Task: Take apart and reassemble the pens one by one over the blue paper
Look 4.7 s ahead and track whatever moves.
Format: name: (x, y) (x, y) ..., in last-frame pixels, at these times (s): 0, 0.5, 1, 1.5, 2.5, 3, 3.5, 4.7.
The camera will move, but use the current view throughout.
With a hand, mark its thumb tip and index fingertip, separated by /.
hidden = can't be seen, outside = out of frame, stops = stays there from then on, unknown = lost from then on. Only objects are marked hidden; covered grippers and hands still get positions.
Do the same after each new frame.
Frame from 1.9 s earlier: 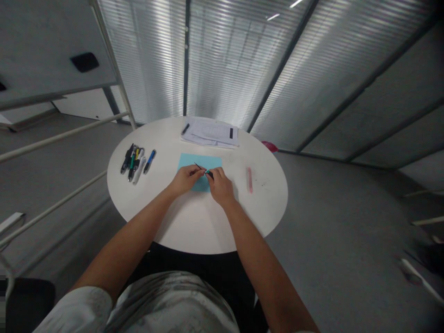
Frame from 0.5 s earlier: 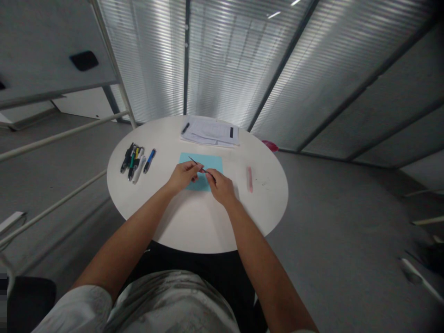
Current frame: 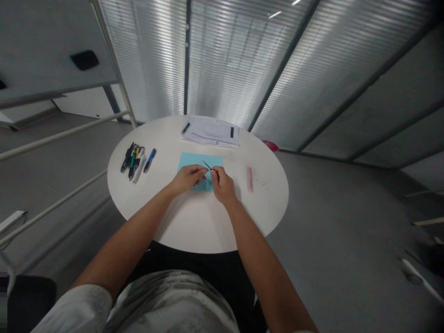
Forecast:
green and black pen: (216, 175) (226, 171) (223, 173) (220, 174) (220, 176) (218, 177) (218, 177) (213, 179)
left hand: (206, 171)/(208, 174) (194, 177)/(197, 172) (193, 173)/(193, 167) (194, 172)/(193, 175) (190, 174)/(196, 173) (190, 173)/(193, 171) (190, 169)/(195, 166) (201, 165)/(199, 166)
right hand: (212, 173)/(210, 170) (223, 169)/(220, 166) (219, 169)/(217, 168) (216, 171)/(213, 170) (214, 172)/(211, 172) (212, 172)/(210, 174) (212, 173)/(209, 174) (206, 178)/(202, 173)

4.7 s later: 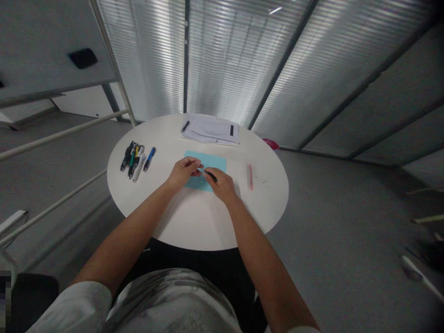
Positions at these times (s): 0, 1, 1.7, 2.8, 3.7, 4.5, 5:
left hand: (201, 163)/(199, 163) (203, 164)/(201, 165) (203, 167)/(202, 168) (205, 171)/(203, 174) (205, 172)/(203, 172) (189, 171)/(190, 168) (197, 169)/(198, 168)

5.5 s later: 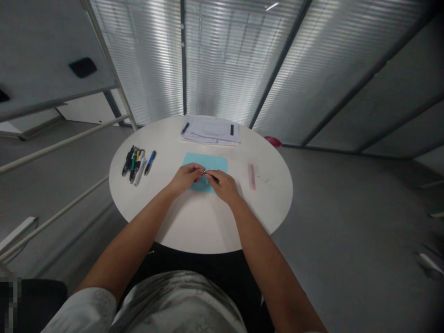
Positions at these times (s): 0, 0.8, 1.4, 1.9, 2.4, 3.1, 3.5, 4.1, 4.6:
left hand: (205, 170)/(205, 171) (204, 174)/(204, 174) (204, 174)/(203, 174) (205, 174)/(204, 175) (205, 175)/(204, 175) (205, 176)/(205, 178) (207, 180)/(206, 180) stops
right hand: (208, 177)/(203, 174) (207, 177)/(203, 175) (207, 177)/(203, 176) (207, 178)/(203, 176) (207, 179)/(206, 175) (209, 180)/(209, 180) (209, 182)/(210, 181) stops

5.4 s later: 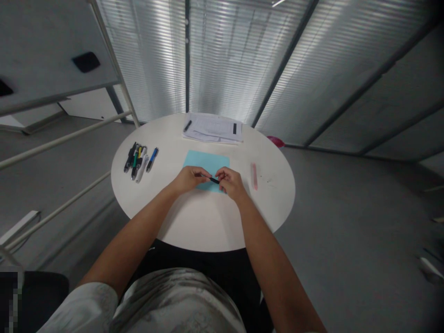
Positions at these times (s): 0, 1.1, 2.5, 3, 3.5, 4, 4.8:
left hand: (209, 180)/(210, 177) (210, 177)/(211, 176) (204, 173)/(205, 170) (206, 173)/(206, 170) (206, 173)/(207, 169) (206, 173)/(207, 169) (205, 166)/(203, 167)
right hand: (221, 182)/(215, 177) (219, 184)/(214, 177) (213, 176)/(214, 177) (213, 177)/(215, 176) (210, 177)/(213, 174) stops

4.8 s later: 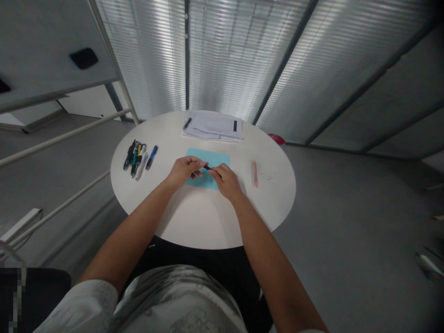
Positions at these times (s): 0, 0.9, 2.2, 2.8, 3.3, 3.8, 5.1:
green and black pen: (215, 172) (211, 169) (209, 166) (214, 162) (224, 164) (233, 166) (234, 165)
left hand: (205, 163)/(203, 165) (201, 158)/(198, 158) (194, 154)/(192, 154) (198, 155)/(195, 158) (209, 168)/(206, 169) (195, 164)/(195, 167) (197, 171)/(197, 172)
right hand: (211, 171)/(208, 173) (212, 170)/(213, 172) (212, 173)/(215, 167) (228, 158)/(225, 160) (246, 156)/(224, 162) (257, 159)/(236, 168) (241, 155)/(224, 162)

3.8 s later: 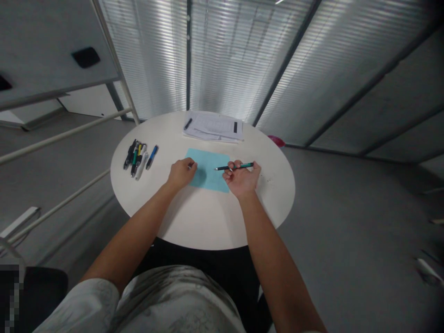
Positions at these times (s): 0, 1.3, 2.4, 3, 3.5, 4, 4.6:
green and black pen: (234, 166) (235, 166) (233, 167) (238, 170) (233, 171) (246, 172) (253, 169)
right hand: (258, 160)/(237, 169) (242, 156)/(225, 162) (225, 170)/(222, 175) (234, 163)/(228, 165) (229, 166)/(238, 154) (246, 170)/(255, 153) (251, 175)/(255, 162)

